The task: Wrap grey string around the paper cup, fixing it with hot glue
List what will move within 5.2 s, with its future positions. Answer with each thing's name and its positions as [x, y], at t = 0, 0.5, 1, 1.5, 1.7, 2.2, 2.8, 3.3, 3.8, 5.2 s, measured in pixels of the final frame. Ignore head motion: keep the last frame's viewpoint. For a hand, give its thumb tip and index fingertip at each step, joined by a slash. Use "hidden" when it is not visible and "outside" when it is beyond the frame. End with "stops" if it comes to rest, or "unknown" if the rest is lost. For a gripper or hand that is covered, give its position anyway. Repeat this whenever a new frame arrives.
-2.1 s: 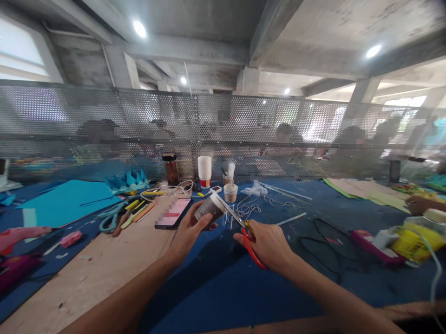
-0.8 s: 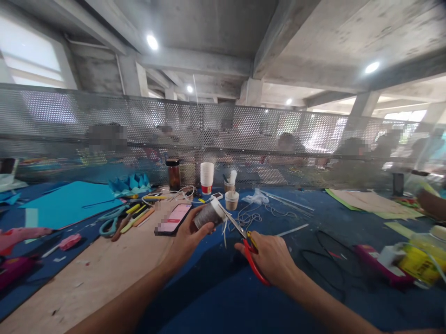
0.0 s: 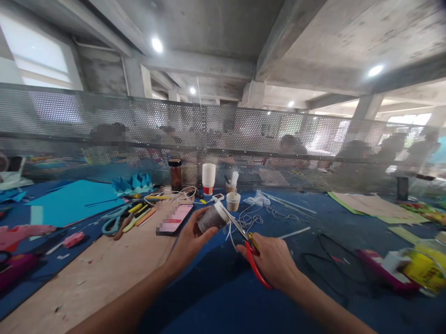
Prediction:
left hand: [218, 226]/[212, 209] [216, 227]/[210, 207] [219, 229]/[212, 208] [215, 223]/[206, 204] [212, 219]/[214, 213] [216, 222]/[212, 212] [214, 222]/[211, 209] [217, 226]/[214, 212] [217, 225]/[212, 211] [214, 221]/[210, 209]

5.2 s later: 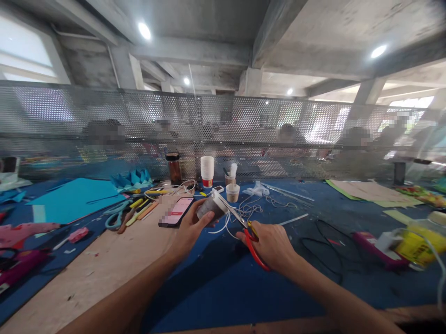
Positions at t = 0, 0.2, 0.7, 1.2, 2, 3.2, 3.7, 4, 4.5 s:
red-handled scissors: [247, 230] [247, 231] [248, 230] [247, 230] [248, 231] [248, 229] [252, 222] stops
left hand: [213, 211]/[210, 201] [212, 212]/[208, 200] [213, 211]/[207, 199] [216, 213]/[211, 203] [215, 213]/[210, 202] [217, 215]/[212, 203] [206, 205]/[218, 207] [202, 203]/[217, 209] [201, 202]/[216, 210]
right hand: [238, 232]/[253, 238] [238, 232]/[253, 238] [239, 233]/[252, 238] [238, 233]/[253, 236] [239, 233]/[252, 238] [238, 230]/[252, 236] [243, 221]/[258, 230] [244, 222]/[259, 229] [242, 225]/[257, 231]

